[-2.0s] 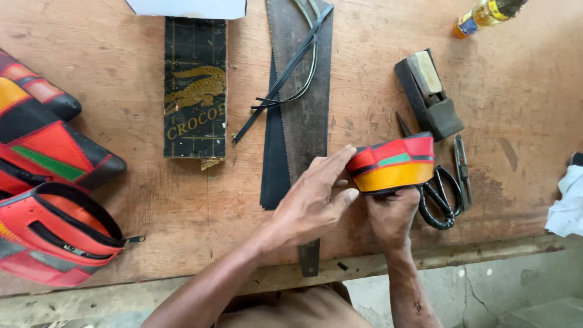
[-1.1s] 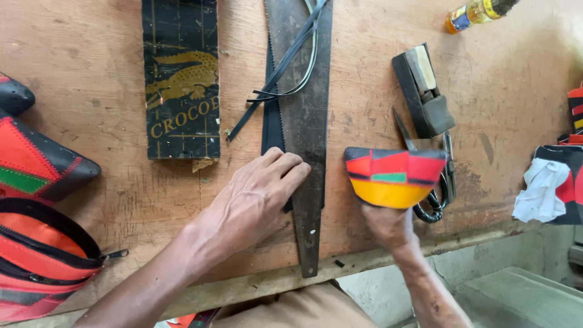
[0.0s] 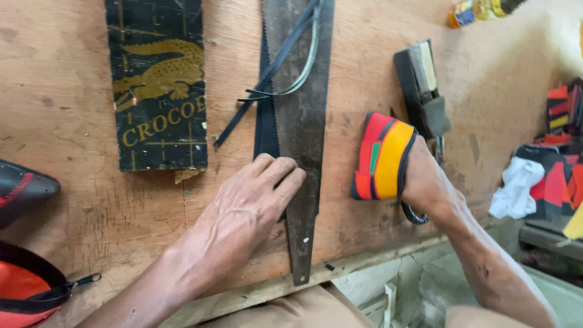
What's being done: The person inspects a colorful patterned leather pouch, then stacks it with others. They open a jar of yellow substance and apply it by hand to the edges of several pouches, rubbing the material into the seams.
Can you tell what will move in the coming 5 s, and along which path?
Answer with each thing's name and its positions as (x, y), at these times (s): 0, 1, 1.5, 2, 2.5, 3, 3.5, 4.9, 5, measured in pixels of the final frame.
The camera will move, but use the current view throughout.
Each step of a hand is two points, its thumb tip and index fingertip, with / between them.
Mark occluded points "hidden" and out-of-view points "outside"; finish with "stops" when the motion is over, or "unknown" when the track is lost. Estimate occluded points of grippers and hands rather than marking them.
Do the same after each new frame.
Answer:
patchwork leather pouch with yellow band: (383, 158) (383, 158) (381, 151) (418, 147) (415, 152) (404, 152) (396, 175) (338, 165) (340, 167)
left hand: (271, 210)/(300, 173) (269, 213)/(295, 172) (274, 207)/(289, 169) (275, 219)/(294, 170) (278, 208)/(301, 172) (280, 223)/(299, 170) (275, 203)/(299, 170) (333, 211)/(328, 134) (330, 208)/(329, 134)
right hand: (377, 176)/(375, 149) (382, 179)/(378, 141) (387, 170)/(379, 140) (395, 165)/(403, 138) (386, 154)/(398, 133) (375, 159)/(377, 144) (384, 203)/(381, 181) (322, 173)/(336, 139) (307, 179)/(340, 142)

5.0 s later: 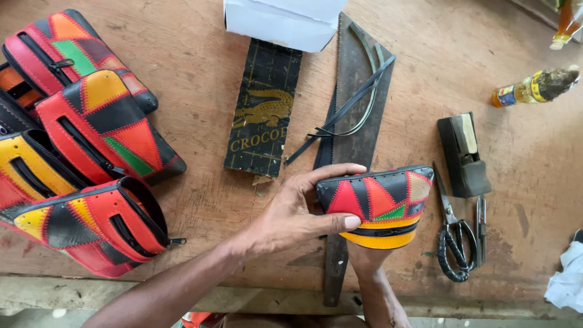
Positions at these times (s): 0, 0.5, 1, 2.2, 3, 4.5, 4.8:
patchwork leather pouch with yellow band: (376, 205) (376, 208) (384, 200) (345, 213) (347, 224) (350, 255) (350, 257)
left hand: (356, 226)/(364, 172) (324, 166)/(366, 180) (326, 175)/(364, 161) (331, 179)/(356, 175) (353, 252)/(357, 182) (350, 273)/(334, 215) (350, 275)/(333, 214)
right hand: (349, 217)/(382, 188) (336, 226)/(370, 188) (401, 216)/(387, 191) (324, 241)/(345, 207) (326, 253)/(328, 220) (366, 227)/(380, 218) (361, 237)/(385, 213)

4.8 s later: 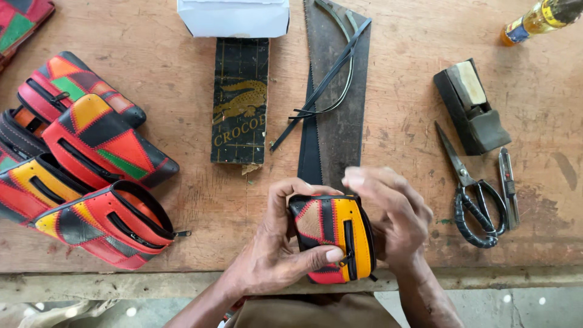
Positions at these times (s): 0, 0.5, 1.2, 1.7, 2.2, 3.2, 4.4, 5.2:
patchwork leather pouch with yellow band: (332, 237) (330, 238) (325, 240) (324, 240) (315, 199) (333, 230) (294, 205) (295, 213)
left hand: (336, 256)/(312, 197) (335, 256)/(308, 194) (327, 253)/(304, 184) (325, 255)/(301, 183) (321, 221)/(313, 179) (339, 252)/(326, 215) (277, 230)/(275, 188) (281, 223)/(278, 208)
right hand: (341, 215)/(359, 188) (332, 205)/(344, 184) (333, 204)/(338, 187) (337, 215)/(334, 195) (328, 210)/(318, 188) (324, 201)/(322, 180) (319, 235)/(306, 185) (296, 228)/(295, 200)

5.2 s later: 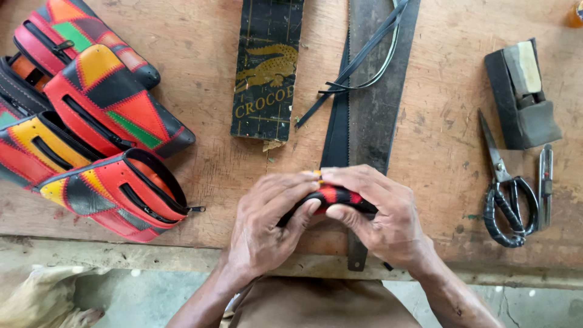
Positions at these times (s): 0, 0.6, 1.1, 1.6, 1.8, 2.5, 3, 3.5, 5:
patchwork leather pouch with yellow band: (330, 195) (307, 194) (325, 193) (324, 196) (336, 194) (345, 189) (325, 205) (291, 207) (336, 215)
left hand: (314, 205)/(312, 188) (302, 215)/(267, 160) (302, 222)/(292, 174) (313, 205)/(311, 188) (306, 197)/(307, 178) (331, 226)/(329, 174) (320, 242)/(312, 178) (293, 229)/(290, 196) (333, 260)/(327, 197)
right hand: (329, 212)/(331, 182) (302, 260)/(322, 167) (335, 227)/(330, 170) (323, 203)/(325, 182) (333, 225)/(341, 155) (354, 214)/(359, 158) (333, 234)/(336, 183) (315, 235)/(301, 187) (353, 265)/(346, 200)

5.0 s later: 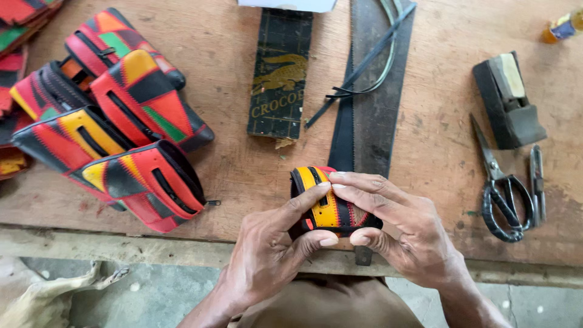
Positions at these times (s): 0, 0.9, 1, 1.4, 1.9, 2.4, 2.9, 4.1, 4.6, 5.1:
patchwork leather pouch with yellow band: (332, 200) (372, 167) (356, 194) (351, 196) (342, 196) (338, 220) (346, 173) (345, 149) (349, 216) (363, 216)
left hand: (331, 242)/(324, 185) (332, 238)/(317, 216) (335, 231)/(310, 172) (351, 241)/(342, 183) (345, 222)/(345, 202) (336, 256)/(350, 198) (345, 216)/(345, 155) (345, 212)/(335, 144) (358, 213)/(344, 168) (373, 227)/(368, 184)
right hand: (349, 244)/(340, 186) (361, 198)/(360, 156) (355, 194)/(356, 164) (368, 227)/(363, 177) (364, 229)/(360, 197) (373, 257)/(364, 172) (359, 206)/(373, 176) (359, 175)/(353, 150) (357, 187)/(375, 159) (365, 177)/(370, 163)

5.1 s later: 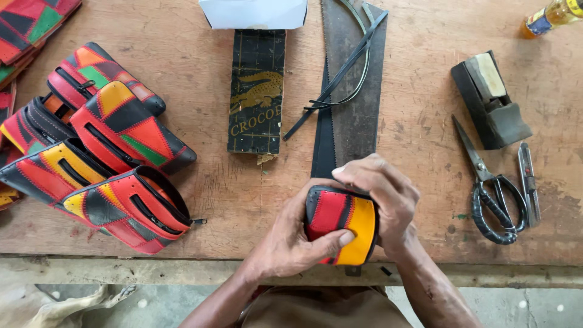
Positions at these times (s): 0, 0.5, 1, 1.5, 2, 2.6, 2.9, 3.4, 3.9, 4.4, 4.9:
patchwork leather pouch with yellow band: (340, 225) (347, 222) (328, 206) (333, 210) (342, 171) (340, 187) (350, 202) (343, 212) (356, 216) (352, 199) (342, 201)
left hand: (350, 235)/(344, 193) (356, 234)/(317, 163) (330, 209)/(291, 159) (338, 214)/(313, 164) (324, 207)/(315, 150) (331, 206)/(328, 167) (340, 217)/(341, 181) (334, 215)/(337, 181) (355, 233)/(343, 174) (342, 209)/(322, 147) (343, 208)/(331, 161)
right hand: (340, 187)/(343, 174) (343, 187)/(347, 169) (371, 193)/(376, 179) (416, 199)/(331, 187) (336, 224)/(328, 208) (371, 204)/(363, 190) (357, 184)/(382, 159) (364, 175)/(382, 177) (356, 179)/(371, 155) (413, 201)/(374, 176) (415, 188)/(342, 173)

